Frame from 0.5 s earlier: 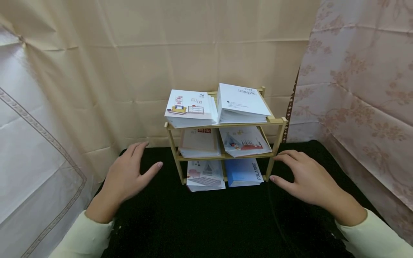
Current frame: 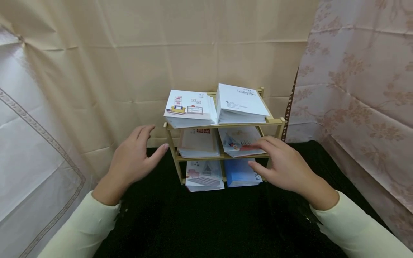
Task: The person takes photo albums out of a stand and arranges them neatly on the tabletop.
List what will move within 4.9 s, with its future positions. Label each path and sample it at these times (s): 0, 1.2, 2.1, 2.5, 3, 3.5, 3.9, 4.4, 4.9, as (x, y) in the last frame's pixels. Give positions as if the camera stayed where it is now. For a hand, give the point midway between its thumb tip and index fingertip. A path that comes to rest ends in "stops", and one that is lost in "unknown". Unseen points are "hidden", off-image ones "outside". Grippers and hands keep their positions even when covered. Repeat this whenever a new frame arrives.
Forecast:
white photo album with living-room illustration: (190, 105) (190, 105) (190, 107) (187, 109) (186, 115) (185, 120) (184, 124) (182, 126) (169, 130)
left hand: (161, 136) (169, 120) (173, 116) (167, 115) (162, 120) (163, 132) (160, 138) (157, 143) (145, 150)
right hand: (250, 155) (213, 134) (205, 131) (204, 132) (206, 133) (206, 140) (206, 141) (204, 145) (192, 149)

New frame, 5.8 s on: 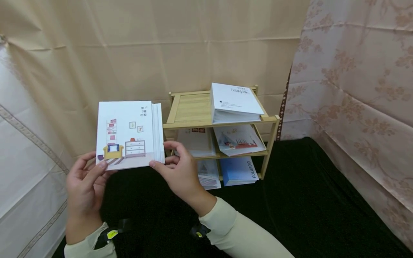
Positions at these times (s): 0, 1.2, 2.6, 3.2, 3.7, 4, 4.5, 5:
white photo album with living-room illustration: (128, 135) (128, 151) (139, 170) (141, 171) (140, 172) (139, 172) (138, 173) (133, 173)
left hand: (103, 158) (108, 164) (122, 180) (123, 182) (123, 183) (120, 181) (113, 174) (118, 167)
right hand: (157, 153) (149, 167) (156, 186) (156, 187) (156, 188) (156, 188) (157, 188) (154, 186)

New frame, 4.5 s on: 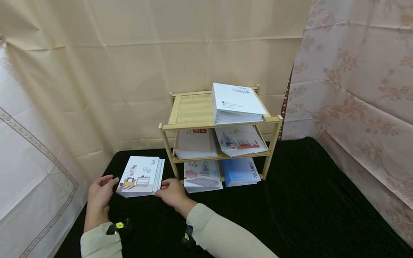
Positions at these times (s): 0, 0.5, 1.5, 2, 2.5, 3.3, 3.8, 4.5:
left hand: (114, 176) (118, 168) (154, 151) (173, 148) (187, 142) (206, 131) (212, 125) (217, 119)
right hand: (159, 190) (155, 187) (175, 178) (193, 169) (212, 158) (251, 137) (267, 124) (262, 118)

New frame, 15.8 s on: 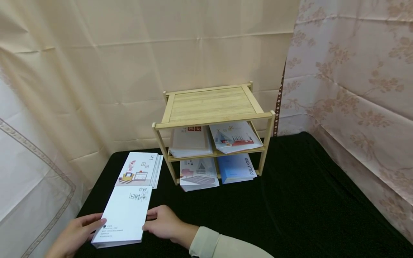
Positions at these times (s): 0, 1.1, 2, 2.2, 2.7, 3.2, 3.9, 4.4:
left hand: (107, 217) (108, 213) (136, 178) (141, 172) (148, 158) (163, 158) (171, 159) (176, 159)
right hand: (143, 224) (149, 220) (167, 196) (173, 190) (186, 180) (202, 166) (208, 159) (206, 162)

